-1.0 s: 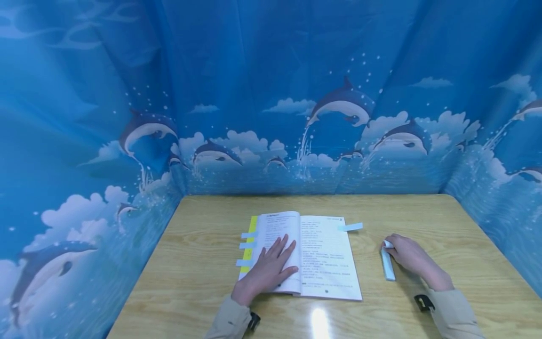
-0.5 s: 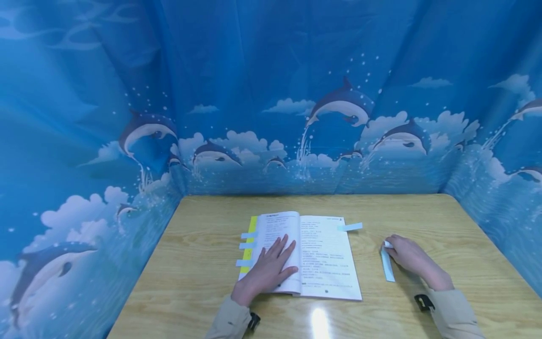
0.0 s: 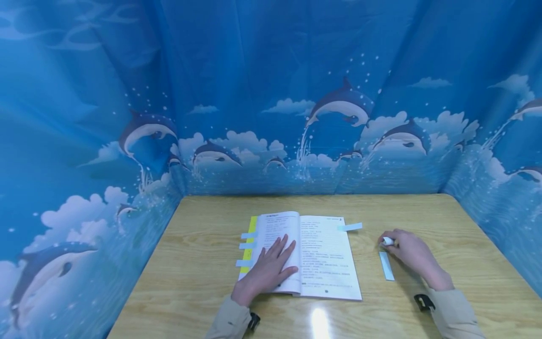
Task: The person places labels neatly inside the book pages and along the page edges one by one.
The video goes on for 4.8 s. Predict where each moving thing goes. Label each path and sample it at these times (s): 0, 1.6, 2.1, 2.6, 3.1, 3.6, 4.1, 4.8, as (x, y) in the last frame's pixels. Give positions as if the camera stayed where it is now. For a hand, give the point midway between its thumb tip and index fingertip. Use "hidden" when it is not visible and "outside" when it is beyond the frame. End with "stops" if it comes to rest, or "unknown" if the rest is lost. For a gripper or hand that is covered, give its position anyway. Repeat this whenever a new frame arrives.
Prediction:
light blue sticky label: (388, 241) (385, 236) (387, 236) (377, 237) (364, 236) (350, 240) (347, 242) (345, 243)
right hand: (382, 247) (379, 233) (378, 237) (369, 238) (357, 235) (347, 237) (344, 243) (344, 244)

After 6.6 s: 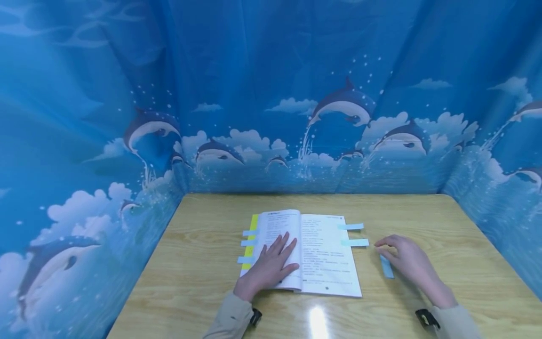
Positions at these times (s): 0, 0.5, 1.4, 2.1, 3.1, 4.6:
right hand: (376, 249) (383, 264) (383, 259) (384, 257) (383, 253) (383, 251)

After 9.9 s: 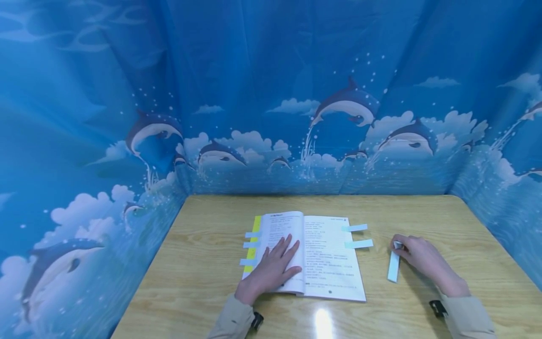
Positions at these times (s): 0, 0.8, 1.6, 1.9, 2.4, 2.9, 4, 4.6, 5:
light blue sticky label: (398, 245) (398, 244) (398, 243) (399, 245) (399, 247) (397, 250) (367, 252) (354, 262) (352, 261)
right hand: (394, 252) (394, 250) (393, 249) (392, 247) (393, 248) (386, 246) (359, 253) (352, 260) (351, 261)

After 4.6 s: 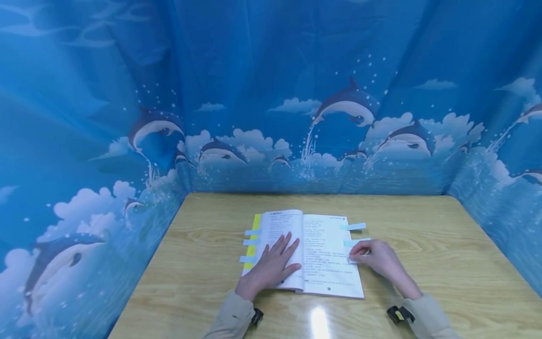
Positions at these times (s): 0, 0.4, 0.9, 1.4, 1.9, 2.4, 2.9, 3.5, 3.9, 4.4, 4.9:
book with yellow cover: (303, 254) (303, 254) (303, 254) (303, 254) (303, 254) (303, 254) (303, 254) (303, 253) (303, 252) (306, 249) (313, 247)
light blue sticky label: (353, 259) (352, 258) (351, 259) (350, 260) (350, 260) (372, 265) stops
right hand: (351, 258) (350, 259) (349, 259) (349, 258) (352, 260) (364, 251) (345, 254) (336, 262) (336, 263) (328, 264) (307, 272)

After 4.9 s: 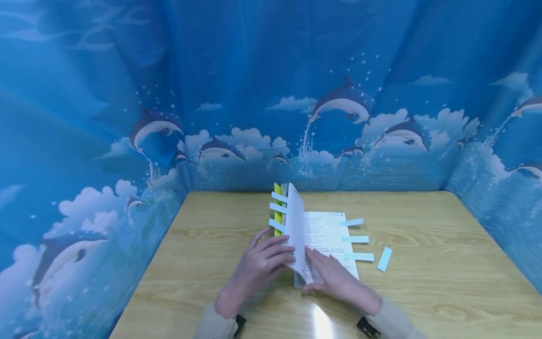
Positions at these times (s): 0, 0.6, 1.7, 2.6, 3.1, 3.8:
book with yellow cover: (310, 242) (321, 243) (327, 247) stops
left hand: (291, 264) (299, 246) (319, 265) (315, 256) (314, 257) unknown
right hand: (304, 267) (304, 269) (357, 287) (317, 256) (319, 258) (328, 257)

